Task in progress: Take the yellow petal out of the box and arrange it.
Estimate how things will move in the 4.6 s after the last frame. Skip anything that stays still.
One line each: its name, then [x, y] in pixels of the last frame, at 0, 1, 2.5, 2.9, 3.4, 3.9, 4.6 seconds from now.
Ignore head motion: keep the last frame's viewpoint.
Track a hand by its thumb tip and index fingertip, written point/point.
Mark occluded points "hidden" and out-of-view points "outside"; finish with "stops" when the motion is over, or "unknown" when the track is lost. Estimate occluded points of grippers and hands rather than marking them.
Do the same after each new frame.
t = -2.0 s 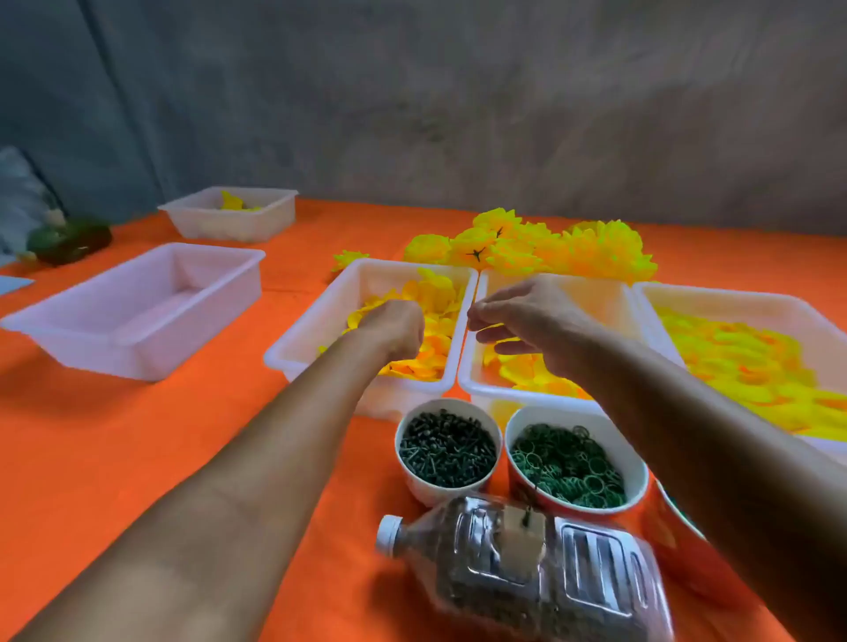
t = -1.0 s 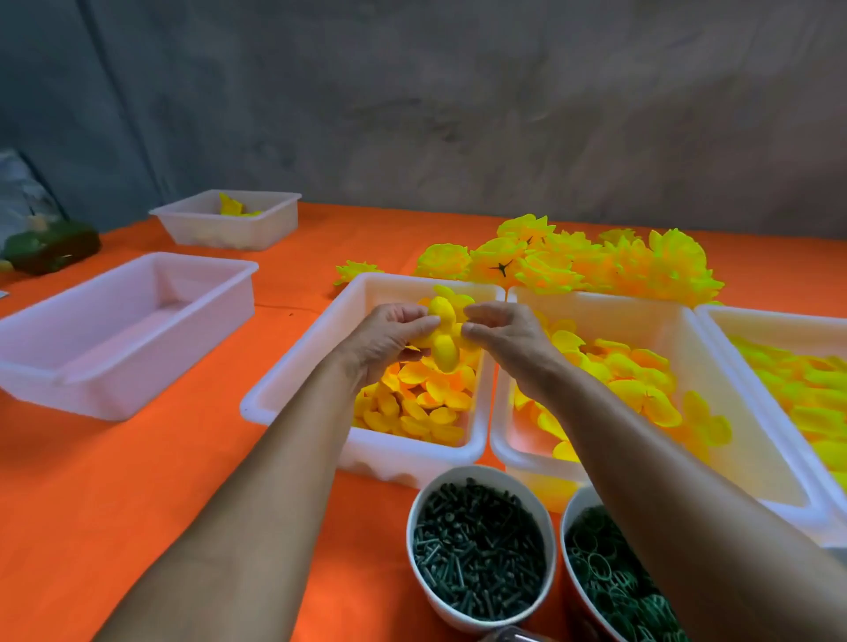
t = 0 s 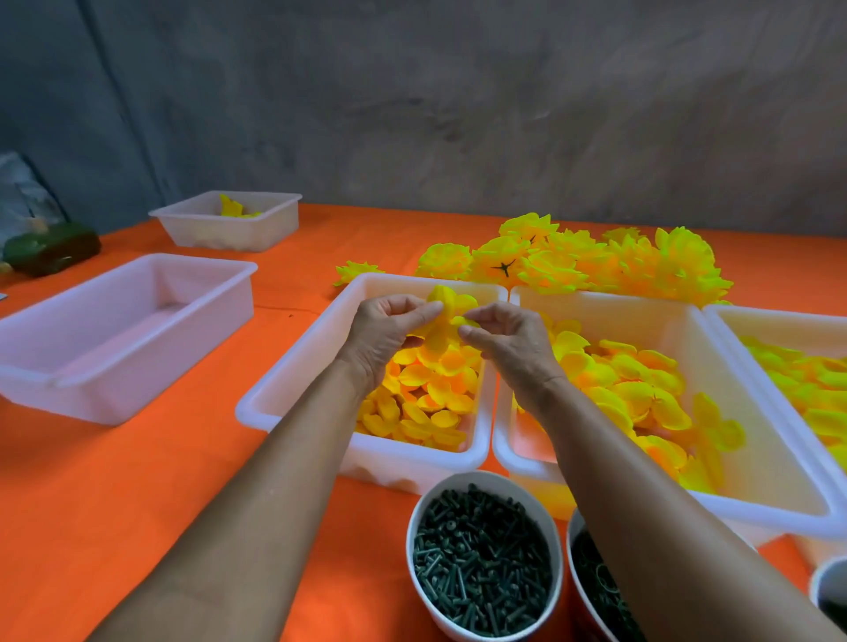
yellow fabric petal: [447, 322] [450, 353] [455, 346] [462, 342] [458, 345] [457, 330] [443, 330]
left hand: [439, 306]/[437, 311] [447, 333]/[440, 339] [449, 335]/[446, 324] [456, 324]/[444, 315] [442, 343]/[438, 334] [442, 313]/[434, 307] [453, 320]/[445, 312]
right hand: [456, 330]/[461, 319] [456, 332]/[458, 333] [457, 327]/[456, 324] [464, 320]/[472, 321] [456, 332]/[461, 331] [470, 326]/[466, 314] [464, 307]/[455, 314]

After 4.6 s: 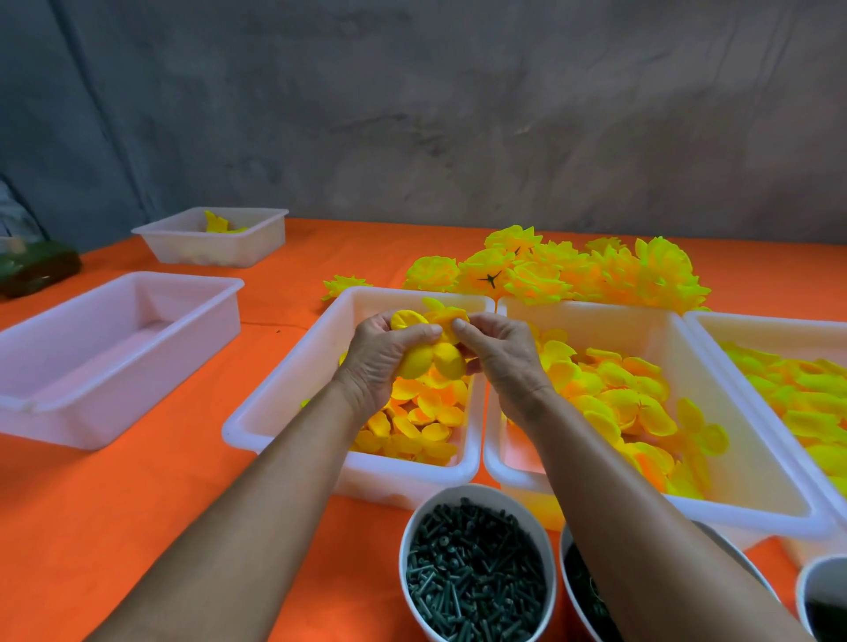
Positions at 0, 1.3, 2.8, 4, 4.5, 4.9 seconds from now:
yellow fabric petal: [431, 343] [432, 349] [442, 359] [450, 342] stops
left hand: [441, 333]/[433, 325] [427, 318]/[431, 329] [438, 325]/[449, 322] [452, 329]/[440, 321] [445, 358]/[433, 348] [437, 343]/[429, 348]
right hand: [452, 320]/[443, 327] [445, 336]/[452, 317] [437, 329]/[462, 349] [466, 321]/[464, 334] [462, 355]/[456, 340] [453, 341]/[458, 334]

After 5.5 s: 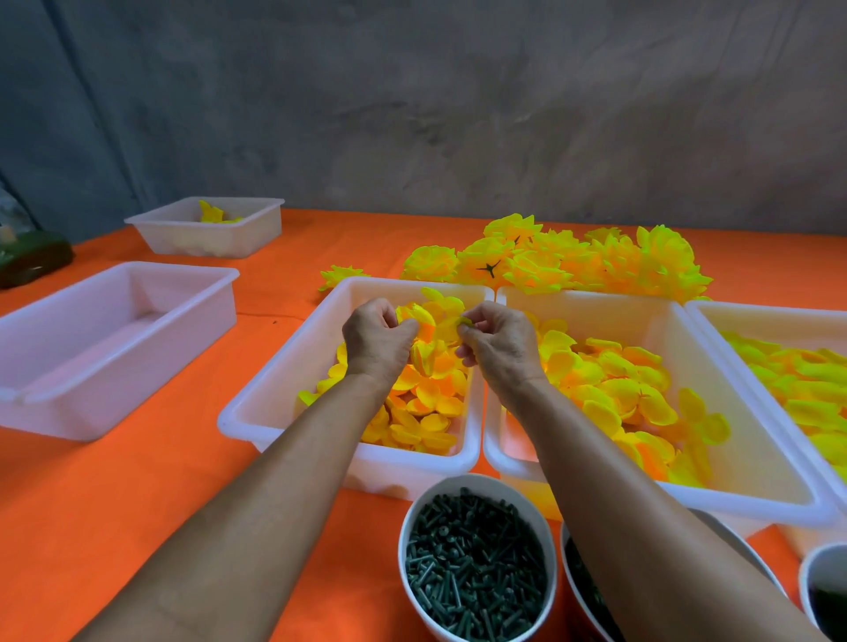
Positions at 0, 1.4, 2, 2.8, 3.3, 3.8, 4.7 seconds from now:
left hand: [407, 323]/[398, 329] [416, 338]/[413, 318] [407, 340]/[386, 318] [424, 350]/[410, 327] [429, 334]/[424, 323] [414, 322]/[421, 304] [418, 293]/[418, 313]
right hand: [463, 326]/[457, 323] [459, 320]/[455, 330] [449, 320]/[452, 327] [442, 330]/[443, 335] [474, 306]/[476, 320] [450, 323]/[459, 343] [447, 321]/[438, 323]

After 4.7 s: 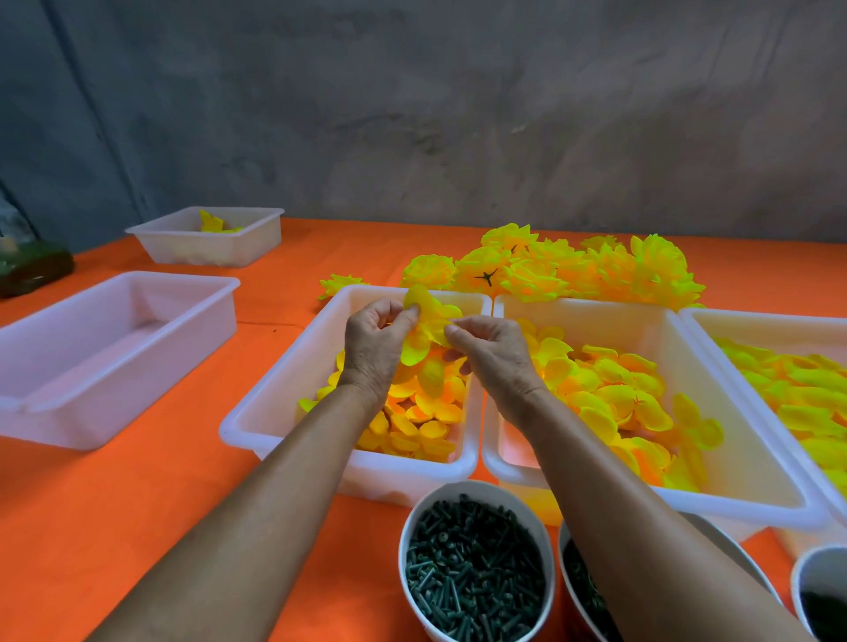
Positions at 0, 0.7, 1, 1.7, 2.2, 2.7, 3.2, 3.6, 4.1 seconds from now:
yellow fabric petal: [426, 331] [445, 330] [446, 334] [418, 316] [405, 317] [429, 323] [403, 323] [404, 325] [423, 325]
left hand: [417, 302]/[418, 321] [433, 330]/[434, 319] [439, 343]/[442, 333] [416, 304]/[418, 293] [400, 306]/[398, 298] [434, 311]/[428, 311] [411, 321]/[401, 310] [411, 324]/[401, 312] [432, 319]/[415, 325]
right hand: [445, 329]/[437, 332] [458, 325]/[461, 344] [453, 319]/[456, 345] [422, 345]/[433, 304] [426, 366]/[422, 348] [440, 351]/[437, 340] [426, 360]/[428, 356] [423, 362]/[430, 362] [406, 364]/[422, 342]

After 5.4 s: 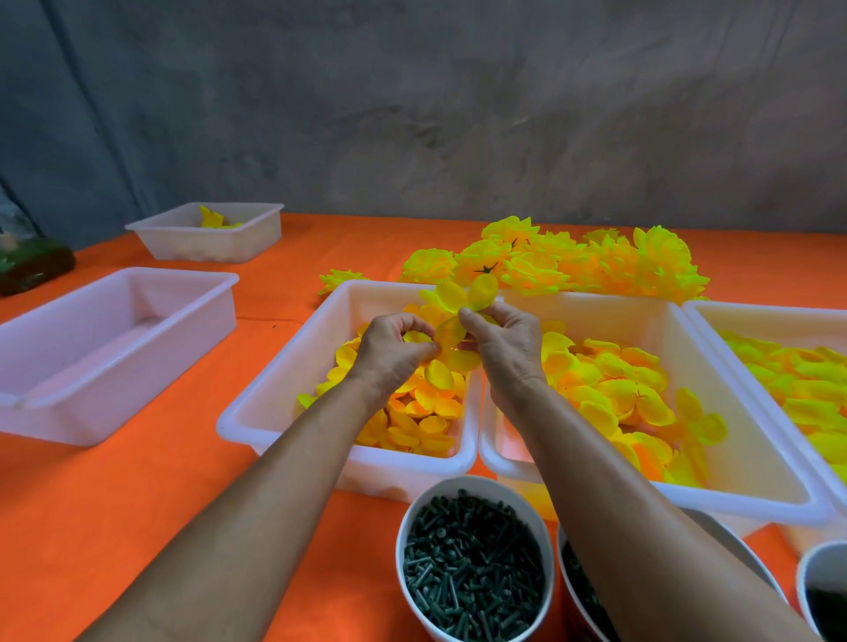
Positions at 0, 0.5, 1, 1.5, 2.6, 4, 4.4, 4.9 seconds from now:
yellow fabric petal: [458, 315] [430, 320] [439, 320] [438, 327] [443, 339] [432, 307] [443, 328] [439, 332]
left hand: [440, 345]/[438, 332] [438, 353]/[414, 357] [423, 366]/[409, 371] [422, 314]/[420, 323] [437, 318]/[420, 331] [412, 302]/[413, 302] [447, 324]/[428, 334] [432, 326]/[428, 334]
right hand: [458, 311]/[454, 307] [433, 332]/[442, 335] [446, 318]/[446, 334] [445, 329]/[429, 340] [440, 305]/[473, 336] [459, 314]/[451, 326] [449, 328]/[451, 320] [442, 326]/[451, 326]

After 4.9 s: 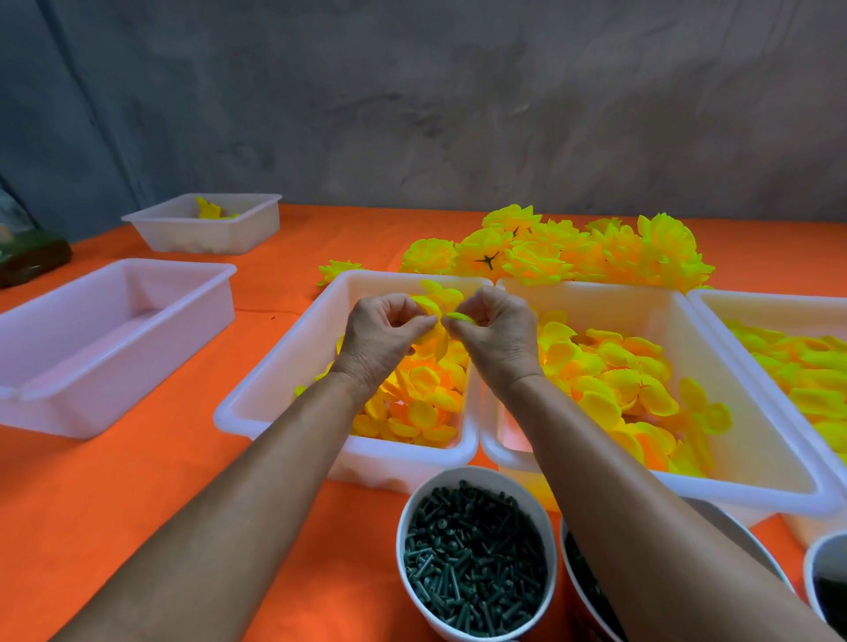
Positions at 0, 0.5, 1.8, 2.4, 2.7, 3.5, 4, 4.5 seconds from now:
yellow fabric petal: [439, 322] [443, 312] [424, 301] [404, 309] [407, 307] [372, 282] [379, 302] [393, 346]
yellow fabric petal: hidden hidden hidden hidden hidden [433, 308] [404, 335] [419, 388]
left hand: [432, 316]/[428, 324] [425, 310]/[417, 317] [412, 299]/[404, 297] [374, 299]/[368, 298] [373, 299]/[366, 298] [361, 284]/[357, 287] [367, 309]/[371, 306] [385, 313]/[381, 339]
right hand: [442, 316]/[451, 316] [468, 307]/[465, 303] [450, 310]/[445, 307] [450, 309]/[444, 316] [465, 303]/[455, 313] [437, 310]/[440, 328] [415, 337]/[420, 349] [419, 356]/[414, 358]

